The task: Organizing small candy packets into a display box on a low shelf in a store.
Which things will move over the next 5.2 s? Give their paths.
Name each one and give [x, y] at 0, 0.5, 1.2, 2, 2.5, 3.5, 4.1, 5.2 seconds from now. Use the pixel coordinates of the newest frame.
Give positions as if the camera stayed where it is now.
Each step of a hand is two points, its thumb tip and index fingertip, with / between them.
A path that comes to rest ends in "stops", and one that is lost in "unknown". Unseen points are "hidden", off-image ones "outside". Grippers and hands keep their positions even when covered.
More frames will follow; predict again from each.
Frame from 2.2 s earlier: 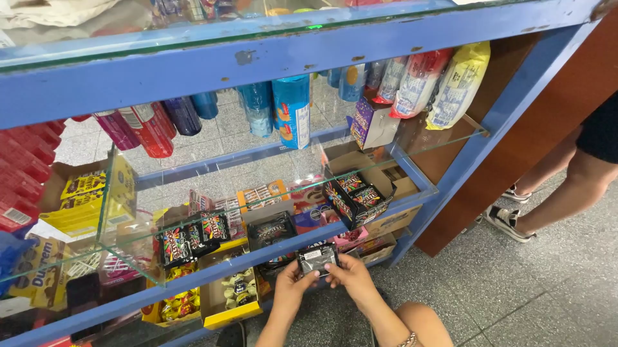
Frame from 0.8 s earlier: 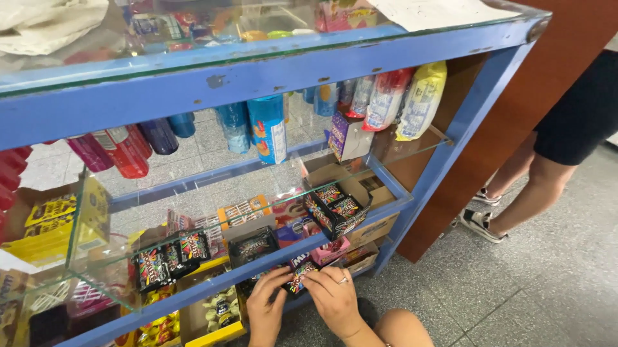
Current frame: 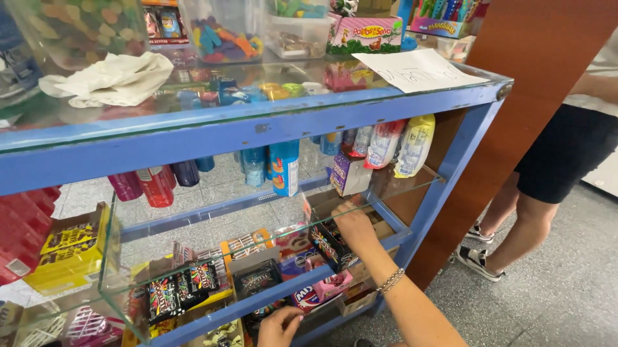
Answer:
black Rocklets candy packet: [203, 277] [203, 277] [199, 283] [303, 315] stops
left hand: [301, 317]/[303, 313] [299, 314]/[304, 312] [278, 313]/[281, 311] [298, 305]/[297, 313] [302, 310]/[301, 315] [305, 315]/[299, 306] [291, 306]/[298, 307] [300, 316]/[296, 312]
right hand: [345, 224]/[339, 223] [366, 236]/[339, 229] [209, 300]/[190, 272] [321, 315]/[305, 306] [307, 311]/[304, 310] [308, 305]/[305, 309] [318, 295]/[312, 295] [307, 324]/[307, 309]

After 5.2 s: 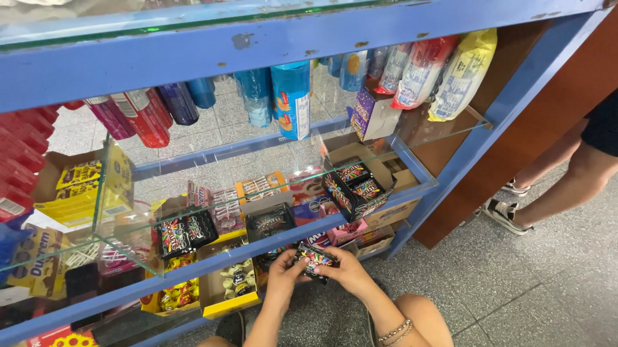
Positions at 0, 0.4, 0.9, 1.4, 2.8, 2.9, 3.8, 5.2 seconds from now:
black Rocklets candy packet: [314, 260] [316, 257] [317, 262] [311, 254] [365, 186] stops
black Rocklets candy packet: hidden hidden hidden hidden hidden hidden [177, 232] [320, 263]
left hand: [307, 259]/[304, 255] [306, 261]/[306, 256] [306, 258]/[308, 247] [304, 259]/[300, 253] [301, 255]/[307, 249] [301, 255]/[308, 248] [297, 255]/[302, 252] [306, 249]/[318, 258]
right hand: [314, 268]/[315, 254] [338, 239]/[323, 251] [327, 250]/[322, 250] [319, 267]/[316, 248] [385, 193]/[362, 177] [374, 183]/[358, 167] [193, 237]/[194, 239] [331, 246]/[324, 249]

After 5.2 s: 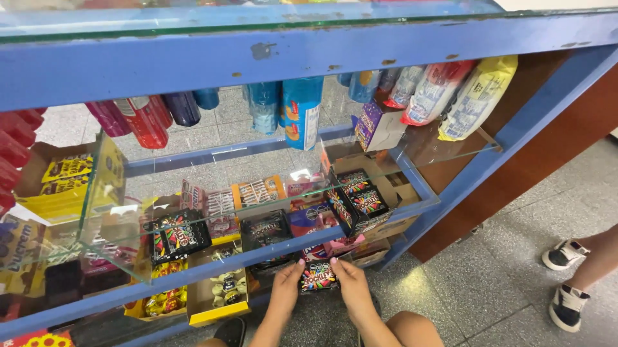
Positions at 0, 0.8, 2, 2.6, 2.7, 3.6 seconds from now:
black Rocklets candy packet: [318, 276] [312, 275] [315, 283] [313, 271] [314, 270] [335, 262]
left hand: [304, 260]/[316, 270] [296, 284]/[309, 271] [302, 274]/[309, 276] [311, 286]/[308, 273] [308, 284]/[308, 268] [299, 276]/[290, 248]
right hand: [331, 259]/[323, 261] [332, 275]/[324, 266] [324, 268]/[322, 280] [320, 281]/[317, 271] [327, 278]/[319, 268] [350, 266]/[352, 253]

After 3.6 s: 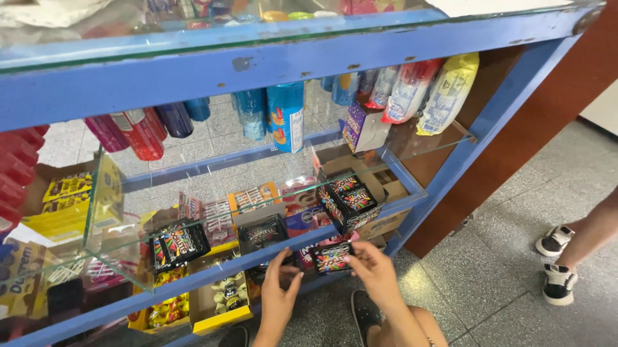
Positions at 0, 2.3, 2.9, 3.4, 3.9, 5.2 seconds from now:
black Rocklets candy packet: hidden [205, 217] [320, 266] [314, 258] [309, 259] [306, 265]
right hand: [346, 259]/[347, 248] [208, 221]/[218, 214] [325, 260]/[329, 247] [313, 264]/[315, 264] [309, 265]/[309, 266] [312, 264]/[309, 268]

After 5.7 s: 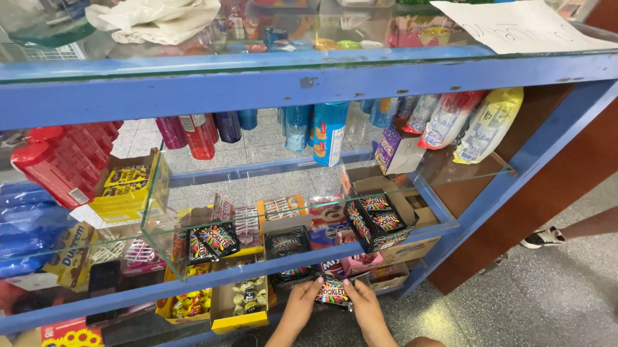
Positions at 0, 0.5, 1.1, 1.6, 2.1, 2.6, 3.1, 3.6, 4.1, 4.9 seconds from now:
black Rocklets candy packet: [334, 292] [334, 296] [328, 286] [324, 282] [328, 293] [327, 288] [328, 286] [328, 295] [401, 253] [389, 220]
left hand: [323, 278]/[308, 295] [330, 286]/[322, 297] [314, 273]/[312, 289] [307, 269]/[317, 277] [322, 285]/[332, 285] [331, 297]/[328, 277] [320, 280]/[306, 291] [321, 281]/[325, 290] [324, 281]/[328, 287] [317, 271]/[324, 278]
right hand: [344, 280]/[335, 283] [338, 287]/[335, 284] [355, 274]/[345, 283] [342, 284]/[338, 286] [349, 286]/[338, 280] [329, 294]/[332, 284] [337, 284]/[336, 289] [336, 291]/[334, 286] [414, 255]/[415, 248] [404, 227]/[395, 219]

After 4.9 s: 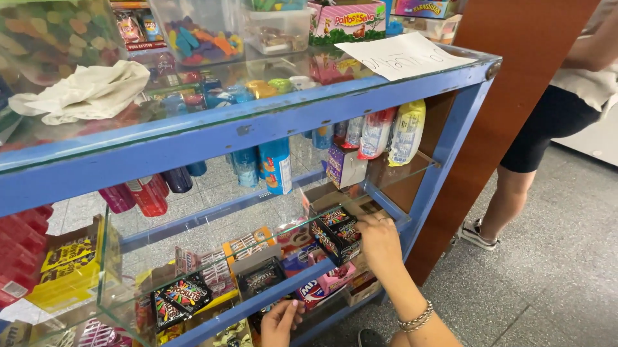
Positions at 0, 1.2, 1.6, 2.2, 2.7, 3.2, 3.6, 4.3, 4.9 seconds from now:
black Rocklets candy packet: [186, 295] [186, 295] [196, 285] [302, 310] [306, 304] [309, 316] [305, 314] [306, 313] [301, 299]
left hand: [295, 299]/[303, 305] [198, 308]/[194, 302] [234, 297]/[209, 282] [292, 317]/[299, 310] [304, 313]/[298, 322] [304, 313]/[300, 312] [305, 314]/[304, 314] [289, 304]/[285, 325] [300, 313]/[300, 316]
right hand: [365, 235]/[356, 229] [298, 327]/[285, 320] [298, 324]/[286, 312] [307, 305]/[309, 301] [312, 300]/[325, 309] [308, 311]/[312, 308] [307, 312]/[310, 307] [316, 292]/[327, 305] [317, 301]/[314, 296]

